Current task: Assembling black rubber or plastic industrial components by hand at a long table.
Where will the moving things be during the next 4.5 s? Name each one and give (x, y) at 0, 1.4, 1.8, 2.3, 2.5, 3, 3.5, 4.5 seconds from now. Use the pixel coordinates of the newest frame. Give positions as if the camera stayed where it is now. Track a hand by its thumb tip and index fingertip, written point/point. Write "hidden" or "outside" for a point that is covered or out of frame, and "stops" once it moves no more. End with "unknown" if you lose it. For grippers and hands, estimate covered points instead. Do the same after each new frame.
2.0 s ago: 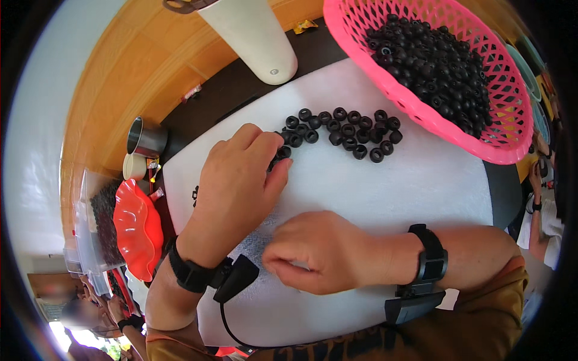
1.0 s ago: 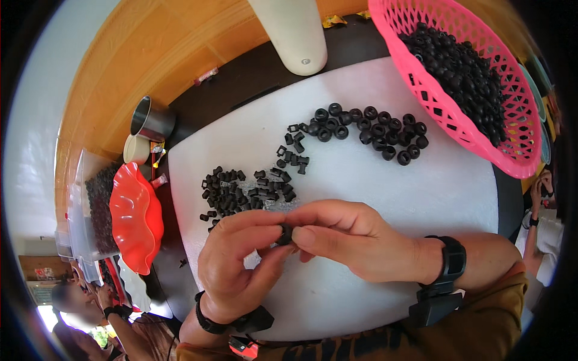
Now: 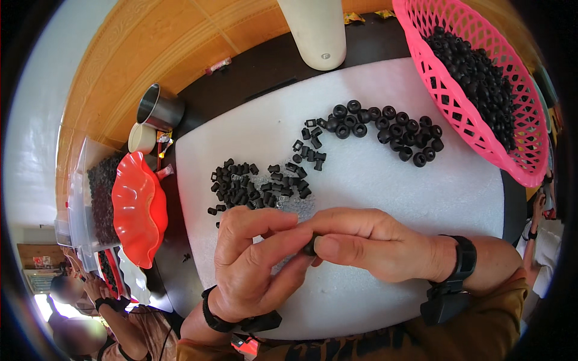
black round cord-lock shell: (310, 245) (326, 200) (325, 204) (320, 211) (317, 218) (308, 248) (308, 254) (329, 249)
small metal spring: hidden hidden hidden hidden hidden (282, 238) (298, 250) (328, 245)
left hand: (297, 253)/(306, 228) (271, 260)/(272, 243) (280, 291)/(291, 277) (286, 280)/(293, 268) (282, 275)/(289, 264) (276, 248)/(273, 231) (287, 254)/(290, 241) (205, 212)/(204, 202)
right hand: (324, 243)/(294, 243) (338, 198)/(310, 197) (337, 205)/(310, 193) (332, 213)/(311, 205) (329, 221)/(308, 212) (319, 258)/(298, 241) (316, 266)/(299, 250) (333, 265)/(312, 252)

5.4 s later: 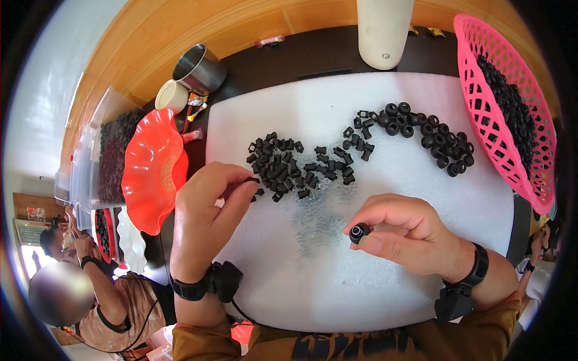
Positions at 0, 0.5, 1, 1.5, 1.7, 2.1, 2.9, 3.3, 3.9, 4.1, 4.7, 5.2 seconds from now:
black round cord-lock shell: (359, 234) (350, 244) (340, 245) (340, 245) (341, 244) (342, 243) (337, 245) (338, 246) (339, 239) (338, 243) stops
small metal spring: (357, 231) (348, 242) hidden hidden hidden hidden hidden hidden hidden hidden hidden hidden
black plastic plunger: (253, 181) (334, 237) (327, 239) (327, 243) (327, 240) (328, 241) (326, 244) (328, 242) (329, 240) (330, 239) (329, 241) (328, 244)
left hand: (248, 190)/(246, 183) (326, 238)/(332, 226) (325, 242)/(330, 227) (321, 243)/(327, 223) (322, 240)/(326, 222) (321, 240)/(325, 226) (313, 247)/(323, 229) (317, 252)/(328, 232) (331, 244)/(329, 225) (327, 247)/(328, 224) (316, 247)/(327, 224) (317, 248)/(325, 233)
right hand: (365, 247)/(347, 233) (355, 257)/(344, 244) (350, 255)/(336, 245) (348, 257)/(335, 246) (348, 256)/(337, 243) (346, 258)/(339, 243) (343, 259)/(347, 247) (343, 260)/(351, 250) (344, 252)/(342, 244) (346, 253)/(341, 246) (345, 255)/(346, 241) (345, 254)/(347, 243)

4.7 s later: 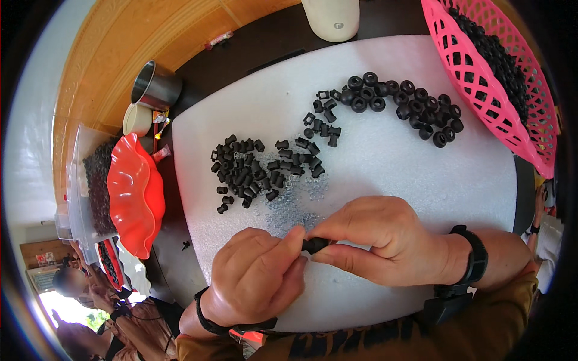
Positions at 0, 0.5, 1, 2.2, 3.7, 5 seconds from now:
left hand: (295, 251)/(297, 228) (296, 251)/(298, 237) (310, 242)/(300, 228) (317, 246)/(304, 224) (329, 239)/(293, 234) (302, 248)/(295, 247)
right hand: (323, 258)/(322, 242) (324, 257)/(324, 244) (323, 253)/(314, 241) (328, 252)/(313, 257) (332, 244)/(312, 273) (327, 254)/(331, 262)

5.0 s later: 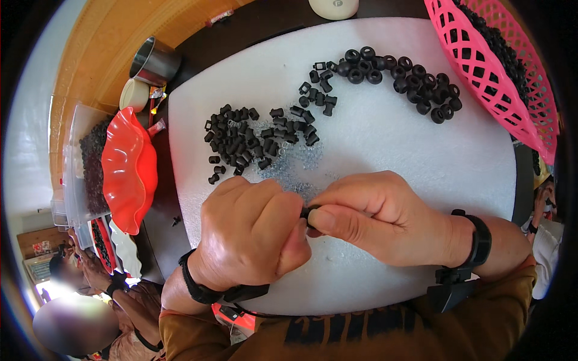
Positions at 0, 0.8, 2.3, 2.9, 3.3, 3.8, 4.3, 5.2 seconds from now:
black round cord-lock shell: (311, 215) (310, 210) (312, 207) (315, 206) (315, 218) (319, 216) (324, 215) (319, 214)
left hand: (295, 218)/(287, 216) (316, 211)/(291, 204) (315, 205)/(299, 184) (316, 205)/(297, 185) (316, 209)/(294, 197) (312, 200)/(298, 185) (329, 216)/(307, 203) (323, 219)/(315, 197)
right hand: (321, 220)/(325, 233) (321, 218)/(305, 229) (327, 198)/(311, 232) (330, 204)/(308, 223) (326, 217)/(309, 232) (335, 202)/(312, 227) (343, 199)/(333, 245) (331, 197)/(318, 236)

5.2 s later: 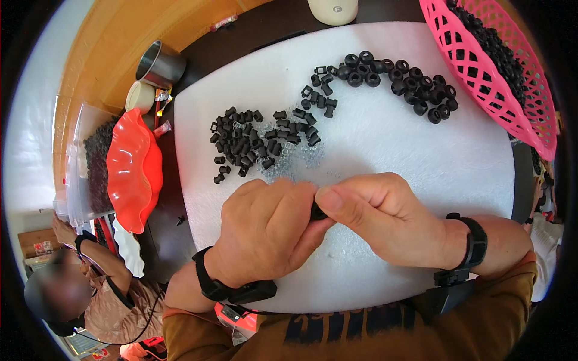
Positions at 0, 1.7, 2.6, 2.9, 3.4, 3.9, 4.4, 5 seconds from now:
pile of black plastic plungers: (238, 141) (238, 141) (238, 141) (243, 143) (234, 158) (228, 152) stops
left hand: (322, 218)/(314, 195) (202, 161)/(201, 155) (214, 168)/(209, 144) (249, 178)/(245, 135) (235, 200)/(236, 163) (198, 123)/(203, 107) (209, 142)/(212, 124) (278, 142)/(288, 103)
right hand: (329, 193)/(317, 232) (348, 169)/(328, 187) (340, 184)/(324, 135) (339, 183)/(325, 139) (343, 181)/(333, 147) (346, 173)/(336, 149) (344, 180)/(330, 139) (334, 212)/(323, 187)

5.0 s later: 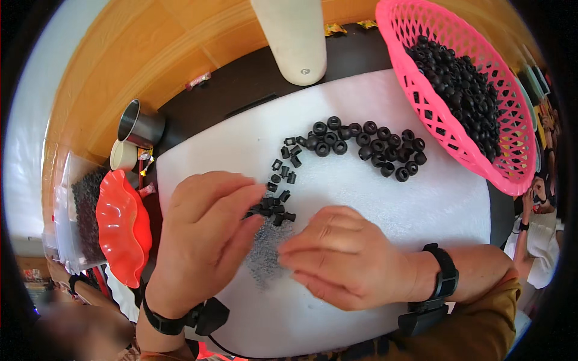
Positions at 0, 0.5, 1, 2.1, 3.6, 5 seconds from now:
black round cord-lock shell: hidden hidden (287, 212) (291, 252) (314, 215) (295, 266)
left hand: (250, 223)/(255, 191) (328, 160)/(338, 145) (279, 222)/(283, 202) (279, 260)/(283, 231) (297, 263)/(303, 249) (279, 273)/(281, 262)
right hand: (305, 279)/(292, 263) (311, 343)/(315, 333) (299, 297)/(302, 287) (304, 260)/(293, 249) (316, 234)/(321, 207) (302, 277)/(299, 261)

